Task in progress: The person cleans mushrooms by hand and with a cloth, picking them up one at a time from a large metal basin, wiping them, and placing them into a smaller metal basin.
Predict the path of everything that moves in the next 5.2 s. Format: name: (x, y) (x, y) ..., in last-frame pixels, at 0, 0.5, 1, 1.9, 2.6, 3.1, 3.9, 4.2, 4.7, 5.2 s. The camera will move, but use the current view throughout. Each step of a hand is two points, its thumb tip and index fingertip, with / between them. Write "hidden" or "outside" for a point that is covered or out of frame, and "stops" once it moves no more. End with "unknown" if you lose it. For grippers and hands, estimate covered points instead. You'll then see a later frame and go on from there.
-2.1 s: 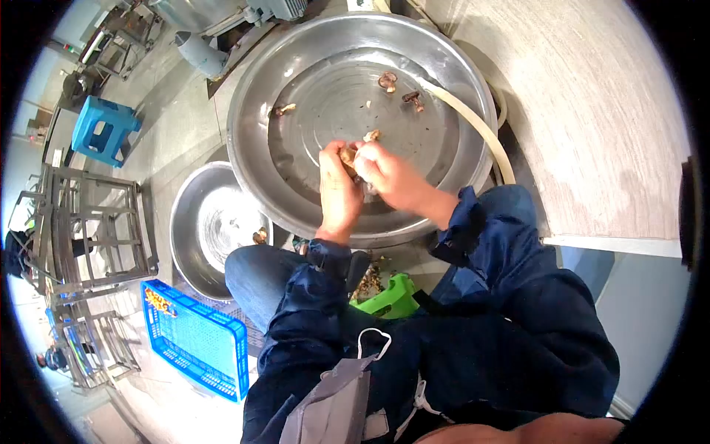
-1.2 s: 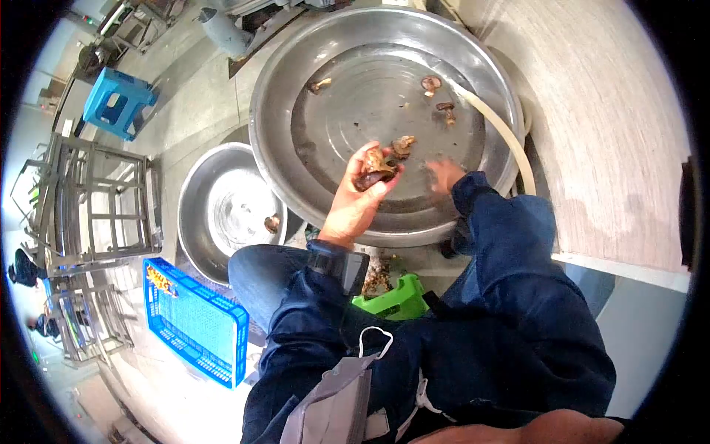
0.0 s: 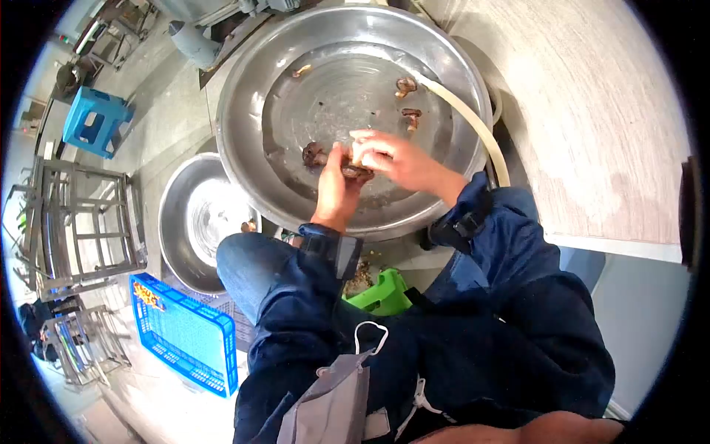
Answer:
white wiping cloth: (357, 150) (367, 135) (355, 145) (373, 137) (350, 145) (347, 140) (431, 92) (426, 103) (411, 103) (452, 98)
brown mushroom with thick stem: (355, 168) (348, 158) (356, 168) (363, 164) (349, 168) (352, 171) (234, 146) (216, 143) hidden hidden
brown mushroom with speckled cap: (412, 117) (412, 117) (412, 117) (412, 117) (412, 117) (412, 117) (412, 117) (412, 117) (412, 117) (413, 165)
left hand: (340, 147)/(362, 148) (314, 140)/(358, 139) (321, 146)/(363, 149) (333, 143)/(359, 144) (324, 141)/(352, 146) (337, 149)/(356, 157) (347, 153)/(346, 149) (213, 134)/(215, 134) (197, 160)/(196, 160) (404, 178)/(398, 164)
right hand: (368, 148)/(359, 146) (369, 129)/(352, 130) (363, 140)/(350, 135) (368, 123)/(349, 122) (353, 147)/(335, 141) (349, 139)/(330, 138) (435, 62)/(414, 58) (433, 63)/(412, 62) (411, 70)/(395, 69) (446, 77)/(431, 63)

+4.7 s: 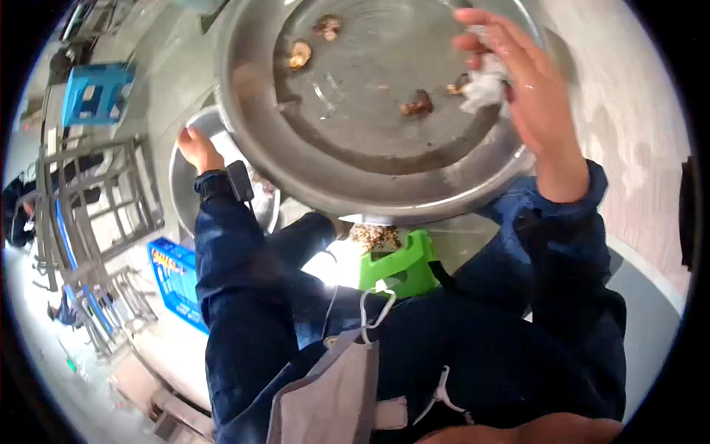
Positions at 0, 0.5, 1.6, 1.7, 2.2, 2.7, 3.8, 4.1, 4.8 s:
white wiping cloth: (484, 80) (543, 88) (384, 122) (404, 100) (385, 144) (410, 130) (392, 118) (404, 121) (399, 121)
brown mushroom with speckled cap: (417, 104) (451, 139) (398, 180) (406, 173) (380, 157) (406, 165) (402, 174) (408, 177) (372, 140)
left hand: (197, 126)/(196, 124) (445, 140)/(437, 122) (401, 147)/(396, 118) (402, 145)/(397, 117) (387, 135)/(380, 112) (394, 144)/(390, 112) (377, 147)/(389, 128) (382, 150)/(393, 125) (377, 126)/(373, 104)
right hand: (491, 30)/(461, 22) (540, 54)/(518, 26) (393, 124)/(379, 103) (406, 105)/(390, 86) (391, 141)/(378, 106) (407, 106)/(392, 86) (395, 116)/(380, 103) (402, 102)/(380, 97) (406, 109)/(385, 79)

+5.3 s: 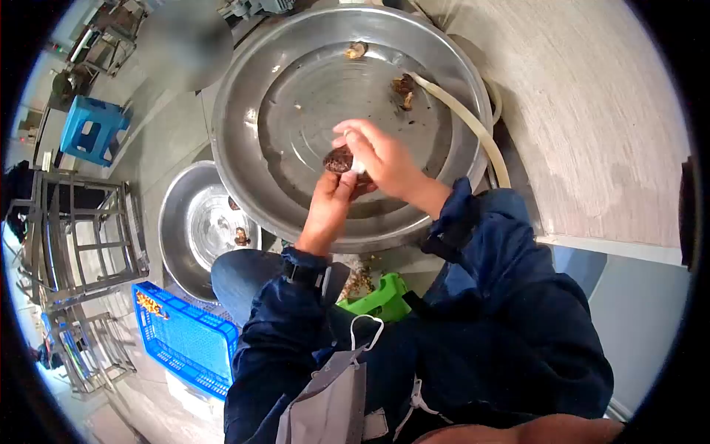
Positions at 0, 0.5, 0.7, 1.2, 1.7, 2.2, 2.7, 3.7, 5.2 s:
white wiping cloth: (356, 158) (362, 144) (363, 152) (364, 144) (338, 153) (347, 154) (357, 147) hidden (357, 164)
brown mushroom with speckled cap: (339, 161) (344, 159) (345, 163) (346, 155) (341, 169) (347, 171) (358, 175) (338, 193) (323, 171)
left hand: (350, 167)/(360, 154) (347, 166)/(369, 168) (353, 168)/(371, 171) (356, 166)/(358, 169) (357, 169)/(351, 166) (368, 186)/(363, 179) (366, 189)/(361, 179) (340, 198)/(333, 197) (299, 160)/(319, 150)
right hand: (353, 138)/(340, 132) (358, 126)/(343, 124) (356, 132)/(342, 133) (358, 128)/(344, 121) (349, 146)/(336, 137) (353, 156)/(342, 149) (358, 149)/(349, 141) (401, 171)/(400, 152) (356, 169)/(356, 155)

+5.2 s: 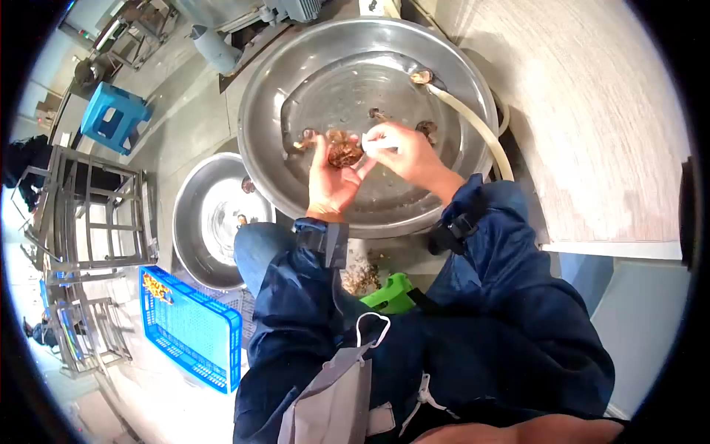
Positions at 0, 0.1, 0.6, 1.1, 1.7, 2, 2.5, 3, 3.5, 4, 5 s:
white wiping cloth: (375, 144) (376, 138) (363, 149) (359, 149) (365, 142) (379, 137) (370, 133) (364, 140) (357, 147) (363, 140) (381, 131)
brown mushroom with speckled cap: (344, 152) (348, 153) (354, 154) (358, 164) (360, 158) (358, 152) (355, 155) (341, 167) (360, 163) (357, 156) (371, 150)
left hand: (323, 140)/(341, 133) (330, 138)/(344, 134) (345, 147)/(357, 137) (345, 150)/(361, 144) (352, 146)/(362, 142) (346, 143)/(361, 136) (337, 148)/(354, 140) (323, 154)/(336, 156) (345, 145)/(356, 143) (337, 142)/(353, 139) (382, 156)/(376, 137)
right hand: (373, 148)/(374, 137) (374, 145)/(374, 136) (369, 142)/(368, 135) (363, 147)/(360, 139) (369, 138)/(361, 139) (378, 130)/(368, 125) (371, 136)/(367, 125) (397, 171)/(397, 163) (369, 153)/(361, 150) (377, 154)/(368, 147) (383, 129)/(379, 123)

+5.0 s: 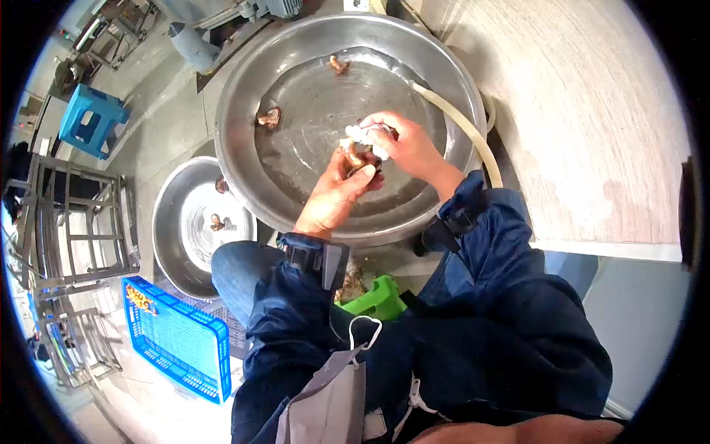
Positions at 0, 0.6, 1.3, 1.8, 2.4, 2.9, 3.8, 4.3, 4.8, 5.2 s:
white wiping cloth: (368, 139) (360, 145) (358, 145) (368, 143) (373, 137) (360, 142) (363, 143) (355, 153) (374, 140) (354, 150)
brown mushroom with speckled cap: (357, 159) (352, 167) (353, 168) (353, 164) (345, 155) (351, 166) (338, 160) (338, 169) (348, 165) (338, 168)
left hand: (369, 166)/(362, 144) (374, 174)/(356, 148) (371, 174)/(351, 147) (374, 171)/(353, 146) (359, 154)/(350, 143) (351, 151)/(356, 143) (323, 149)/(345, 144) (330, 150)/(346, 147) (323, 145)/(349, 149) (326, 145)/(344, 149)
right hand: (370, 137)/(365, 129) (364, 139)/(360, 132) (361, 148)/(353, 137) (361, 142)/(355, 133) (370, 134)/(361, 127) (363, 139)/(355, 130) (365, 134)/(360, 126) (359, 142)/(354, 132) (367, 136)/(359, 132) (361, 143)/(353, 138)

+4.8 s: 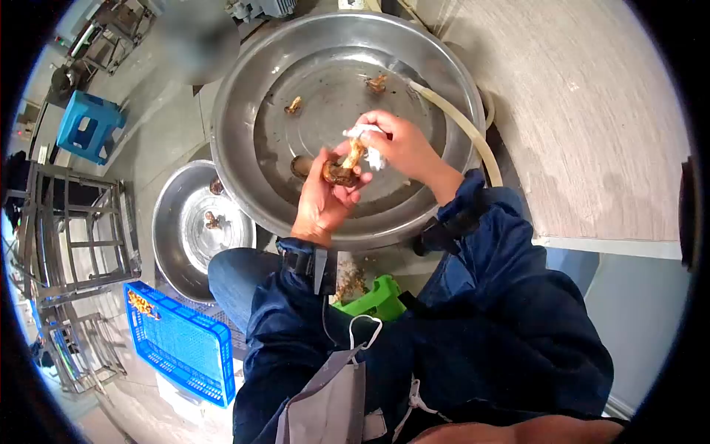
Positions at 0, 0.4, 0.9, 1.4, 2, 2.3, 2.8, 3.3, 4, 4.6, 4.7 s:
white wiping cloth: (369, 143) (349, 154) (360, 143) (372, 133) (364, 138) (365, 140) (356, 139) (348, 150) (407, 99) (419, 91) (417, 91)
brown mushroom with speckled cap: (344, 169) (334, 172) (348, 174) (355, 167) (351, 168) (356, 173) (358, 177) (344, 181) (294, 168) (237, 137) (191, 164)
left hand: (319, 149)/(345, 153) (321, 149)/(339, 152) (328, 154)/(348, 156) (337, 155)/(355, 148) (337, 157)/(355, 153) (343, 158)/(359, 159) (345, 158)/(360, 163) (335, 157)/(351, 153) (315, 165)/(314, 166) (234, 126)/(236, 130) (186, 154)/(189, 157)
right hand: (362, 140)/(354, 136) (356, 147)/(349, 142) (361, 136)/(355, 129) (368, 127)/(361, 122) (358, 135)/(352, 132) (358, 136)/(351, 133) (356, 140)/(351, 135) (351, 144)/(343, 141) (403, 97)/(401, 91) (416, 90)/(413, 82) (415, 90)/(411, 82)

